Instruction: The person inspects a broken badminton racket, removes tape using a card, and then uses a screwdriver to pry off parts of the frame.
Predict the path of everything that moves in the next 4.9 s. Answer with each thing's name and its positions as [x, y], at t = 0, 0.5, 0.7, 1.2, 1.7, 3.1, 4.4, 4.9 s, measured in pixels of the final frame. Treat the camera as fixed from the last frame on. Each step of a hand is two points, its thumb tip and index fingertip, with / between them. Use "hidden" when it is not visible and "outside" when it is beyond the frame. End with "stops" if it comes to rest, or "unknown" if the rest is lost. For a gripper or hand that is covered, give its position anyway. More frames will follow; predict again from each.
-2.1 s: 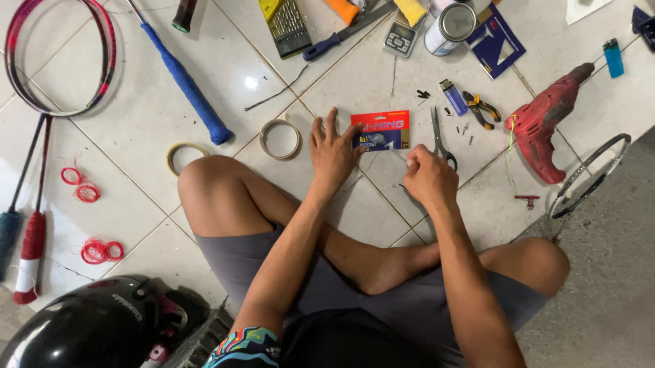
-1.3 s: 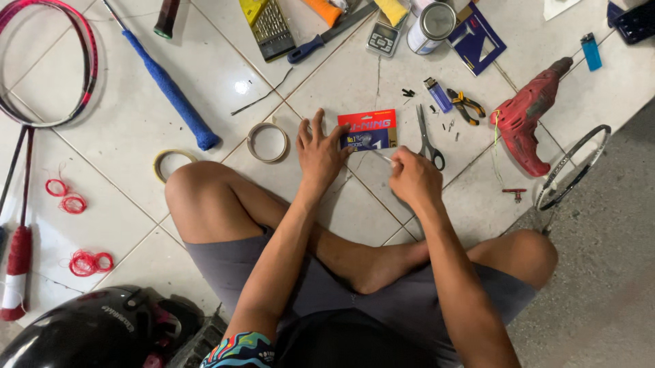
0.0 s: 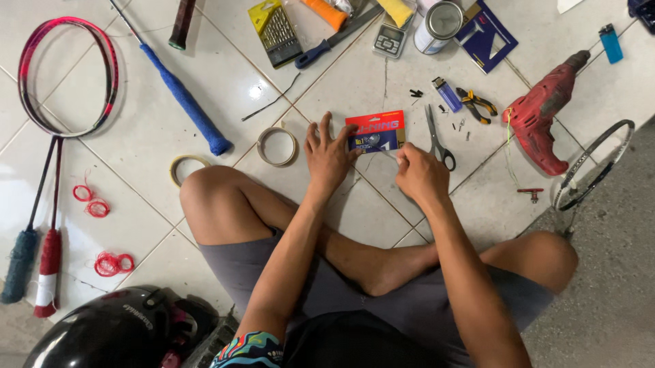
red and blue Li-Ning card: [376, 132] [376, 132] [376, 132] [375, 132] [379, 115] [383, 109] [375, 111] [377, 114]
thin metal stick: [389, 154] [388, 156] [391, 157] [389, 156] [402, 144] [405, 145] [400, 144] [397, 147]
left hand: [359, 153]/[354, 129] [359, 154]/[352, 129] [359, 154]/[353, 129] [359, 155]/[347, 117] [373, 145]/[359, 113] [374, 137]/[372, 124] [369, 137]/[365, 124] [379, 140]/[376, 136]
right hand: [404, 162]/[401, 160] [403, 162]/[400, 161] [405, 164]/[404, 163] [402, 166]/[402, 164] [416, 157]/[412, 151] [413, 155]/[416, 153] [417, 149]/[412, 149] [400, 150]/[402, 157]

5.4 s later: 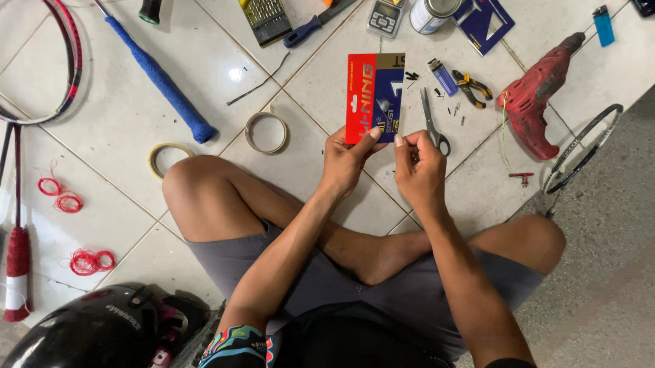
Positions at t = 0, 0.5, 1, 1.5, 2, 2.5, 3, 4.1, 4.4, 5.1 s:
red and blue Li-Ning card: [375, 98] [367, 106] [370, 105] [373, 108] [373, 118] [378, 111] [383, 112] [382, 106] [384, 106] [387, 110]
thin metal stick: [395, 130] [398, 132] [390, 128] [391, 125] [390, 123] [383, 124] [390, 123] stops
left hand: [379, 128]/[378, 124] [367, 123]/[371, 114] [377, 127]/[375, 118] [378, 131]/[377, 124] [364, 129]/[367, 118] [376, 122]/[376, 121] [385, 133]/[382, 129] [381, 121]/[380, 132] [382, 122]/[380, 134] [379, 140]/[373, 140]
right hand: [401, 137]/[402, 150] [403, 134]/[396, 150] [396, 137]/[403, 144] [398, 135]/[404, 147] [405, 129]/[407, 146] [394, 140]/[406, 146] [395, 136]/[399, 154] [407, 140]/[398, 126] stops

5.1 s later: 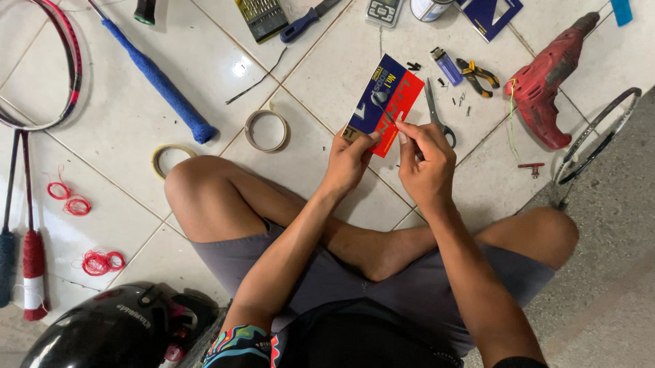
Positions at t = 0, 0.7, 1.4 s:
red and blue Li-Ning card: [383, 105] [397, 131] [480, 144]
thin metal stick: [390, 117] [442, 131] outside
left hand: [379, 135]/[372, 135] [374, 141]/[361, 118] [586, 127]/[576, 118]
right hand: [405, 132]/[396, 124] [454, 143]/[451, 135] outside

